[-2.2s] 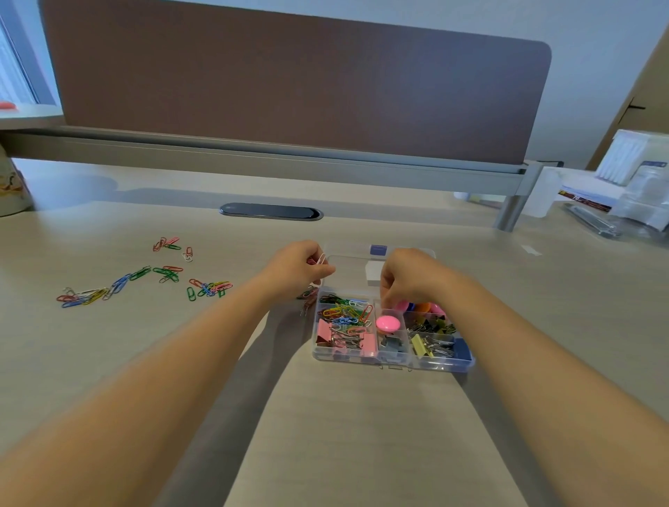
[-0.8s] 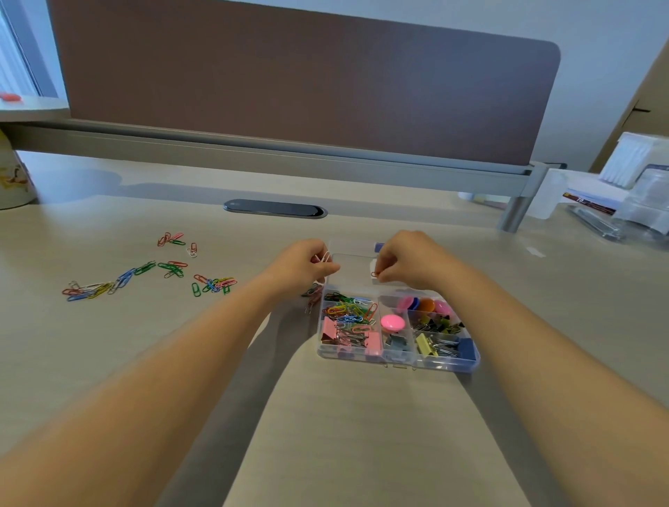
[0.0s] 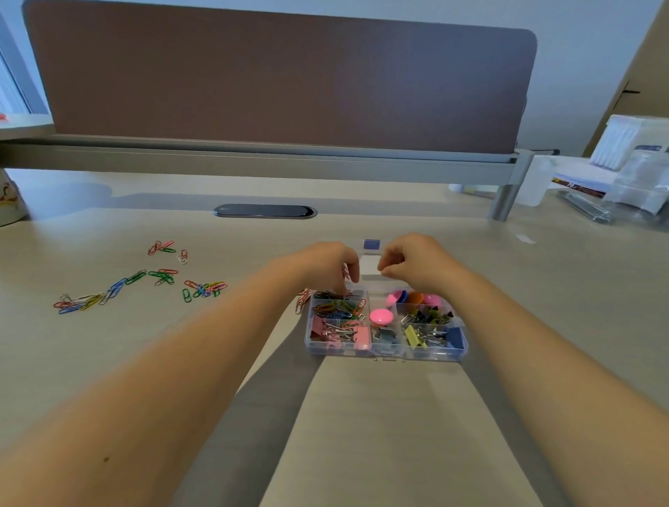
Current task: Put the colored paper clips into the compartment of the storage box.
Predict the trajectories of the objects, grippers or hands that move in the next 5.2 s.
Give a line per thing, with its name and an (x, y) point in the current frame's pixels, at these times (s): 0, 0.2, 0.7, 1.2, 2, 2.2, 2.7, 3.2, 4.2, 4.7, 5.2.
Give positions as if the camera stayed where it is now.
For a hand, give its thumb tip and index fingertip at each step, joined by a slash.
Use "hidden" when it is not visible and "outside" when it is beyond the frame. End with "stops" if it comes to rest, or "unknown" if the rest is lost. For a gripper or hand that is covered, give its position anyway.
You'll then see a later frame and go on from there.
pink round magnet: (394, 298) (394, 298) (394, 298) (383, 297) hidden hidden hidden (379, 297) hidden hidden hidden
bunch of blue, green and yellow paper clips: (100, 297) (100, 297) (100, 297) (100, 297) (100, 297) (100, 297) (100, 297) (100, 297) (122, 282) (113, 270) (145, 272)
bunch of multicolored paper clips: (204, 290) (204, 290) (204, 290) (204, 290) (204, 290) (204, 290) (204, 290) (204, 290) (193, 273) (159, 263) (179, 272)
left hand: (349, 286)/(355, 276) (350, 287)/(358, 273) (343, 277)/(355, 271) (333, 269)/(346, 267) (273, 274)/(280, 266) (269, 274)/(276, 267) (280, 278)/(286, 269) (299, 283)/(302, 280) (128, 279)/(107, 260) (104, 267)/(110, 260) (160, 271)/(165, 257)
right hand: (381, 266)/(374, 266) (394, 276)/(390, 275) (400, 291)/(398, 289) (388, 287)/(392, 290) (331, 269)/(325, 268) (320, 278)/(321, 279) (336, 271)/(334, 275) (340, 259)/(337, 261) (155, 281)/(192, 235) (124, 269)/(138, 247) (150, 274)/(168, 265)

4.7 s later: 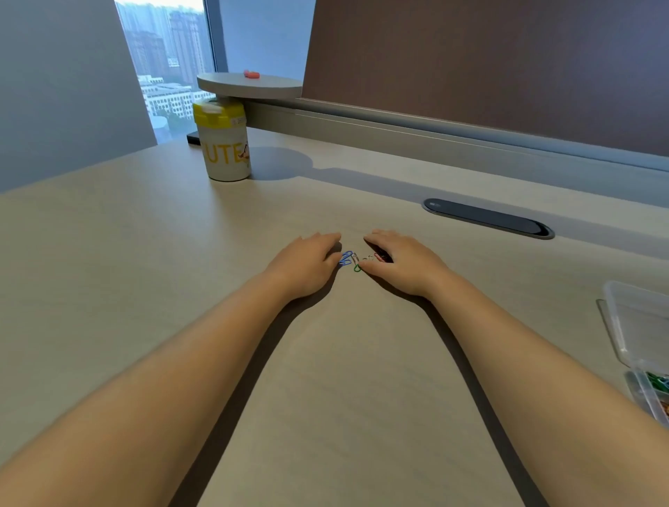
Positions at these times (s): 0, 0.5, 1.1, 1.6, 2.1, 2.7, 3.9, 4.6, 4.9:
bunch of blue, green and yellow paper clips: (346, 257) (379, 268) (388, 274) (386, 271) (496, 293) (573, 322) (574, 319) (564, 316) (572, 317)
bunch of multicolored paper clips: (376, 256) (404, 275) (405, 276) (449, 282) (647, 336) outside outside stops
left hand: (337, 252)/(333, 242) (393, 271)/(389, 253) (388, 268)/(369, 264) (382, 270)/(360, 269) (494, 287)/(474, 311) (575, 319)/(550, 335) (573, 316)/(558, 342) (558, 310)/(555, 339) (569, 313)/(567, 341)
right hand: (355, 258)/(359, 234) (387, 274)/(394, 264) (408, 272)/(421, 269) (453, 279)/(451, 296) (633, 313)/(628, 336) outside/(657, 384) outside (655, 366)/(640, 358) outside/(668, 354)

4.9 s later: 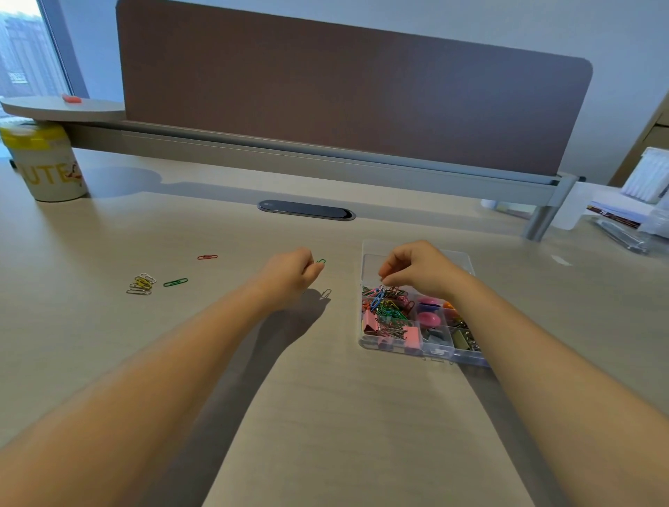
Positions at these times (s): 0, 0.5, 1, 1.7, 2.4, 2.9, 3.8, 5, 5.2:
bunch of blue, green and yellow paper clips: (319, 261) (329, 263) (337, 264) (391, 275) (389, 287) (378, 300) (378, 300) hidden hidden
left hand: (319, 260)/(309, 276) (331, 261)/(321, 278) (338, 261)/(327, 276) (395, 271)/(379, 278) (415, 268)/(403, 275) (377, 241)/(387, 245) (338, 269)/(357, 243) (289, 275)/(298, 258) (247, 281)/(245, 258)
right hand: (383, 280)/(379, 275) (376, 283)/(373, 280) (394, 279)/(387, 271) (420, 264)/(406, 265) (435, 267)/(423, 268) (421, 271)/(409, 268) (382, 286)/(372, 285) (332, 285)/(328, 289) (287, 317)/(309, 301)

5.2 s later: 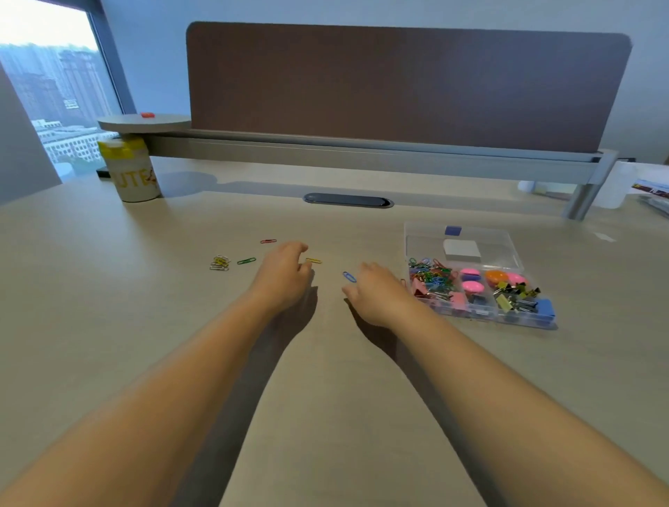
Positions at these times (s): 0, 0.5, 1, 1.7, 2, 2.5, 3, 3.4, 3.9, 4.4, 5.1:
green paper clip: (246, 260) (246, 260) (281, 250) (298, 272) (293, 269) (288, 269) (288, 269) hidden hidden hidden hidden
bunch of yellow and white paper clips: (219, 263) hidden hidden (286, 254) (280, 255) (270, 257) (259, 260) (250, 257) (239, 254) (263, 249) (246, 251)
left hand: (308, 256)/(304, 238) (266, 265)/(250, 253) (291, 251)/(274, 241) (285, 255)/(287, 239) (257, 236)/(266, 233) (258, 247)/(260, 250) (245, 232)/(259, 235) (232, 233)/(244, 240) (240, 232)/(250, 244) (250, 226)/(274, 240) (242, 240)/(253, 242)
right hand: (344, 286)/(360, 275) (319, 271)/(342, 258) (320, 266)/(329, 263) (298, 269)/(319, 264) (291, 266)/(297, 256) (302, 260)/(301, 271) (278, 215)/(279, 211) (269, 266)/(270, 251) (285, 250)/(279, 256) (260, 218)/(262, 211) (291, 226)/(286, 221)

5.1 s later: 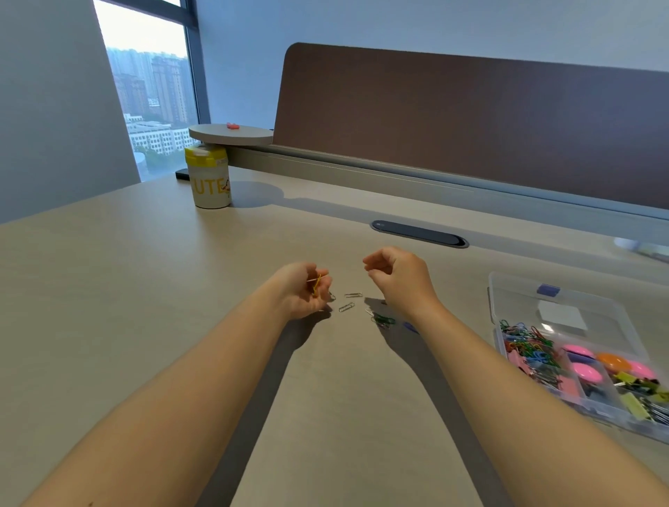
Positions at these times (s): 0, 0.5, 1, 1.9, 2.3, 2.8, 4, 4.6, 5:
bunch of yellow and white paper clips: (318, 282) hidden hidden hidden hidden hidden (343, 308) (318, 308) hidden
small bunch of red and mixed paper clips: (384, 320) (361, 307) (339, 294) (345, 303) (346, 291) (337, 292) (349, 274) hidden hidden
left hand: (314, 270)/(328, 275) (285, 259)/(290, 264) (285, 282)/(273, 282) (264, 278)/(261, 275) (253, 281)/(253, 276) (271, 287)/(248, 299) (340, 276)/(369, 291) (318, 296)/(334, 297) (332, 302)/(317, 295)
right hand: (370, 263)/(364, 256) (342, 308)/(364, 277) (329, 300)/(336, 286) (355, 292)/(352, 295) (352, 284)/(350, 289) (343, 285)/(341, 294) (349, 256)/(342, 257) (361, 309)/(365, 296) (355, 323)/(360, 310)

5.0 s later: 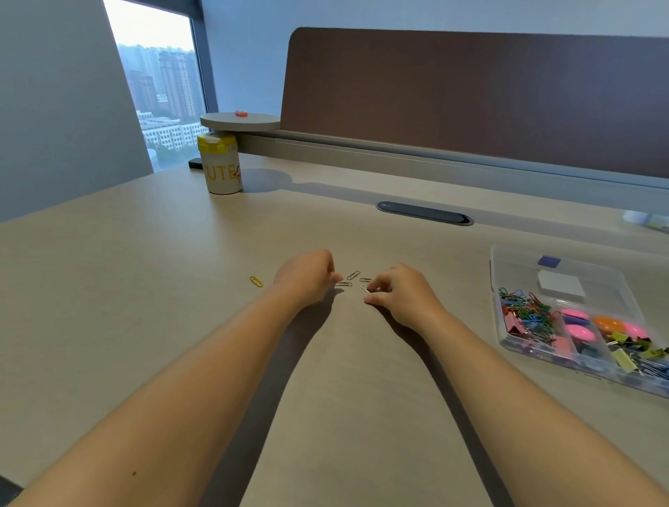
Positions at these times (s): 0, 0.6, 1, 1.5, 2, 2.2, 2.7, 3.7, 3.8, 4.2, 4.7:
bunch of yellow and white paper clips: hidden hidden hidden (333, 264) (345, 272) (348, 270) (328, 267) hidden hidden hidden (310, 260)
white paper clip: (366, 279) (366, 279) (366, 279) (366, 279) (366, 279) (366, 279) (366, 279) (330, 282) (329, 277) (334, 262) (341, 241)
left hand: (339, 274)/(325, 269) (337, 268)/(334, 266) (326, 258)/(330, 265) (335, 260)/(333, 260) (345, 256)/(355, 258) (348, 255)/(360, 261) (327, 250)/(342, 258) (268, 269)/(239, 291) (270, 269)/(241, 283) (263, 270)/(257, 276) (311, 256)/(318, 253)
right hand: (361, 292)/(365, 281) (364, 287)/(368, 293) (365, 274)/(366, 278) (372, 245)/(368, 245) (381, 247)/(376, 245) (369, 237)/(364, 239) (356, 233)/(351, 234) (339, 283)/(345, 294) (330, 279)/(337, 293) (338, 277)/(358, 291) (341, 236)/(336, 237)

